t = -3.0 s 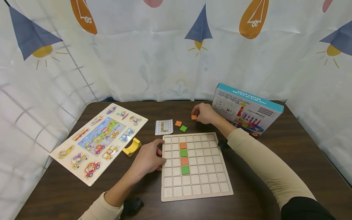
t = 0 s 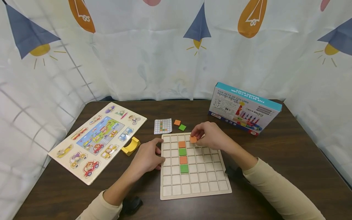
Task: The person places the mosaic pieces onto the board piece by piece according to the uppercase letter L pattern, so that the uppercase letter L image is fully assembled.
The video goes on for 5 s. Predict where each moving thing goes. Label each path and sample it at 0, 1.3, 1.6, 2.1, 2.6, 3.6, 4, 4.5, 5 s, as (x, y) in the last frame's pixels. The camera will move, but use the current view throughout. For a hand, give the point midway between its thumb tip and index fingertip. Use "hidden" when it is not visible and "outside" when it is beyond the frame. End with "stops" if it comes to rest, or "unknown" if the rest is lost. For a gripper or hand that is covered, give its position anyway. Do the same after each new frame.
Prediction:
orange square mosaic tile: (193, 139) (188, 163) (187, 168) (186, 175) stops
right hand: (190, 142) (184, 166) (183, 171) (183, 178) (182, 180) (182, 181) (182, 181) (181, 176) (181, 163)

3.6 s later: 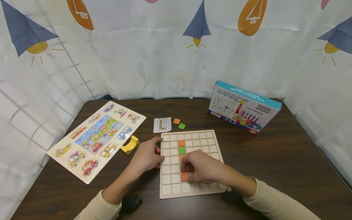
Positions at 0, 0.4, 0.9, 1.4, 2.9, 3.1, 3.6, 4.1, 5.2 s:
right hand: (181, 180) (181, 179) (181, 175) (180, 162) (177, 127) (177, 127) (178, 127) (180, 127) (182, 132)

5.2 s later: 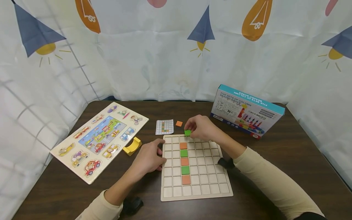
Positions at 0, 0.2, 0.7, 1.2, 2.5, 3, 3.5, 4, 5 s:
green square mosaic tile: (188, 133) (187, 135) (190, 142) (192, 152) (195, 170) (196, 178) stops
right hand: (184, 135) (183, 137) (186, 145) (189, 154) (192, 174) (192, 181) (191, 183) (191, 183) (190, 173)

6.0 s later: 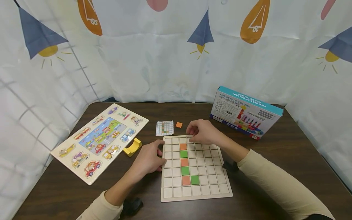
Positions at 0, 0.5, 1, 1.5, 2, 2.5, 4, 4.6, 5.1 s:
orange square mosaic tile: (179, 125) (179, 125) (179, 125) (178, 125) (179, 125) (181, 125) (186, 131) (189, 137) (192, 144)
right hand: (184, 139) (177, 128) (174, 126) (173, 127) (174, 127) (176, 126) (182, 132) (185, 139) (188, 146)

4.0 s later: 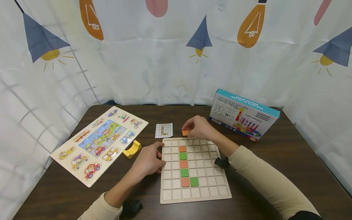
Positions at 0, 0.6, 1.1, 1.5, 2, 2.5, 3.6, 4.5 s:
orange square mosaic tile: (185, 133) (188, 139) (191, 146) (194, 151) (197, 159) (200, 165) (203, 176) (203, 180)
right hand: (181, 135) (184, 140) (187, 148) (190, 154) (193, 162) (196, 167) (199, 179) (200, 183)

